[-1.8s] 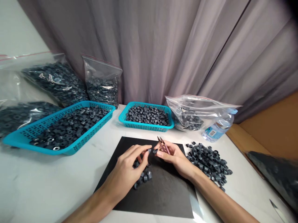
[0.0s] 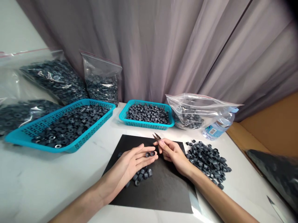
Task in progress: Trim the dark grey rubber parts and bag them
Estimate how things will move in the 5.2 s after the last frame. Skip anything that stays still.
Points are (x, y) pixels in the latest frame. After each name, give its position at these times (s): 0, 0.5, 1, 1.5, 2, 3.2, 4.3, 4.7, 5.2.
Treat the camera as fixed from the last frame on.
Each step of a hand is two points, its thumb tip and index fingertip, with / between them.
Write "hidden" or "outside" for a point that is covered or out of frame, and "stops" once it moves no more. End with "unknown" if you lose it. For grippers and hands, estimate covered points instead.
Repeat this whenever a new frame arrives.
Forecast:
pink thread snips: (159, 140) (157, 138) (157, 142) (157, 141) (155, 150) (155, 154) (155, 155) (156, 152) (190, 113)
dark grey rubber ring: (152, 154) (158, 155) hidden hidden hidden hidden hidden hidden hidden
dark grey rubber ring: hidden hidden hidden hidden hidden hidden (148, 161) (151, 158) (181, 112)
dark grey rubber ring: hidden hidden hidden hidden hidden hidden hidden (144, 155) (152, 156)
left hand: (145, 144)/(155, 149) (158, 152)/(160, 151) (200, 95)/(203, 98) (198, 96)/(207, 93) (141, 150)/(142, 152) (141, 151)/(140, 154) (147, 164)/(144, 157) (145, 156)/(141, 157) (154, 158)/(152, 154)
right hand: (161, 142)/(156, 146) (159, 141)/(154, 147) (155, 141)/(153, 149) (156, 141)/(154, 146) (150, 164)/(149, 157) (148, 160)/(148, 160) (149, 160)/(152, 161) (150, 158)/(153, 159) (186, 116)/(181, 115)

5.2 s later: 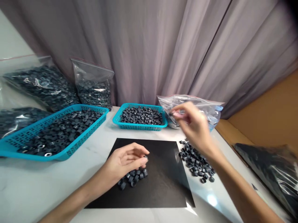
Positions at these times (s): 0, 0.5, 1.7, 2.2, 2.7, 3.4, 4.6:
pink thread snips: (179, 115) (196, 100) (194, 102) (200, 102) (196, 105) (209, 100) (211, 96)
partly filled clear zip bag: (179, 108) (179, 108) (181, 109) (183, 112) (181, 112) (189, 109) (185, 114)
dark grey rubber ring: (171, 114) (190, 101) hidden hidden hidden hidden hidden
dark grey rubber ring: (146, 157) (150, 159) (157, 147) (167, 155) (163, 157) hidden hidden
left hand: (147, 159)/(147, 156) (151, 163)/(153, 158) (158, 153)/(158, 146) (168, 160)/(170, 153) (163, 160)/(167, 153) (192, 99)/(194, 98) (193, 109)/(190, 108)
right hand: (175, 117)/(171, 116) (197, 101)/(193, 99) (195, 103)/(191, 101) (198, 103)/(196, 102) (198, 107)/(191, 106) (212, 102)/(201, 98) (206, 98)/(209, 85)

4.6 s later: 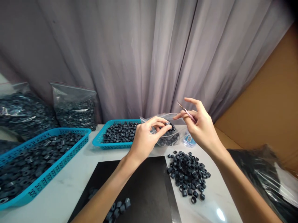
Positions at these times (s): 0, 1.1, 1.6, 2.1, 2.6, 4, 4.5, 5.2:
pink thread snips: (187, 112) (159, 200) (170, 160) (161, 118) (156, 119) (157, 204) (159, 212) (156, 187)
partly filled clear zip bag: (167, 131) (171, 138) (171, 138) (164, 117) (167, 118) (162, 121) stops
dark grey rubber ring: hidden hidden hidden hidden hidden (127, 205) (131, 211) (131, 212)
left hand: (172, 127)/(169, 126) (113, 192)/(117, 191) (115, 191)/(114, 193) (116, 182)/(116, 187) (116, 179)/(117, 185) (133, 191)/(138, 192) (136, 199)/(141, 192) (135, 202)/(140, 194)
right hand: (183, 115)/(184, 102) (158, 191)/(151, 191) (170, 161)/(164, 152) (163, 122)/(157, 116) (164, 120)/(158, 111) (139, 197)/(138, 196) (141, 197)/(141, 201) (148, 206)/(151, 175)

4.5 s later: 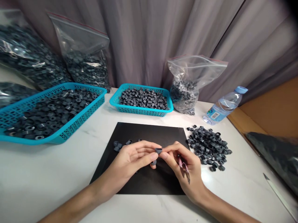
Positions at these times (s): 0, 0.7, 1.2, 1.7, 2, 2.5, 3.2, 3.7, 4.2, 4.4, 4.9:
pink thread snips: (184, 167) (177, 147) (171, 156) (171, 158) (169, 161) (169, 161) (168, 164) (169, 164) (177, 180) (183, 166) (209, 134)
dark grey rubber ring: (159, 151) (157, 151) (161, 158) (161, 160) (160, 162) (161, 163) (160, 165) (162, 165) (164, 165) hidden hidden
dark grey rubber ring: (154, 162) (152, 162) hidden hidden hidden hidden hidden hidden hidden (162, 174) (158, 163)
left hand: (159, 153)/(162, 149) (156, 156)/(159, 150) (157, 160)/(164, 155) (155, 161)/(166, 157) (153, 163)/(167, 160) (154, 164)/(167, 159) (154, 165)/(167, 160) (155, 165)/(168, 162) (162, 168)/(165, 161) (165, 165)/(166, 158) (160, 158)/(164, 163)
right hand: (164, 153)/(163, 156) (170, 161)/(169, 137) (177, 159)/(168, 156) (180, 161)/(172, 147) (177, 163)/(170, 148) (176, 163)/(168, 151) (175, 164)/(167, 154) (178, 164)/(170, 154) (176, 174)/(167, 167) (184, 158)/(178, 160) (207, 135)/(206, 136)

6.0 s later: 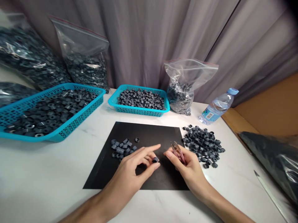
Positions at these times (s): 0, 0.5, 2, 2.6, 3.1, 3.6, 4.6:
pink thread snips: (179, 153) (180, 156) (218, 51) (189, 71) (200, 84) (211, 79) (226, 65)
partly filled clear zip bag: (184, 85) (184, 85) (184, 85) (178, 88) (179, 90) (181, 85) (186, 81)
left hand: (158, 162)/(160, 149) (161, 163)/(160, 159) (136, 134)/(135, 138) (140, 138)/(143, 137) (139, 138)/(145, 133) (159, 103)/(160, 104) (145, 108)/(148, 112)
right hand: (168, 152)/(169, 161) (166, 160)/(165, 158) (205, 51)/(200, 59) (193, 69)/(189, 73) (201, 83)/(197, 90) (210, 80)/(199, 82) (231, 48)/(226, 40)

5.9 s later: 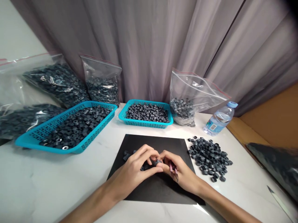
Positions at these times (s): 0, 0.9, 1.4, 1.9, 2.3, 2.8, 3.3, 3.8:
pink thread snips: (174, 169) (179, 164) (181, 167) (184, 167) (178, 176) stops
dark grey rubber ring: (157, 162) (160, 158) (160, 156) (158, 155) (159, 154) (157, 157) (155, 153) (156, 155)
dark grey rubber ring: hidden hidden hidden (168, 150) (163, 154) stops
left hand: (161, 168)/(161, 162) (160, 162)/(161, 159) (160, 160)/(160, 154) (159, 158)/(160, 154) (160, 156)/(163, 150) (167, 161)/(163, 157) (162, 157)/(161, 152) (159, 156)/(162, 150)
right hand: (159, 164)/(158, 166) (163, 157)/(161, 155) (165, 157)/(165, 160) (170, 153)/(169, 153) (166, 160)/(164, 154) (164, 165)/(165, 154) (165, 162)/(165, 156) (166, 162)/(162, 154)

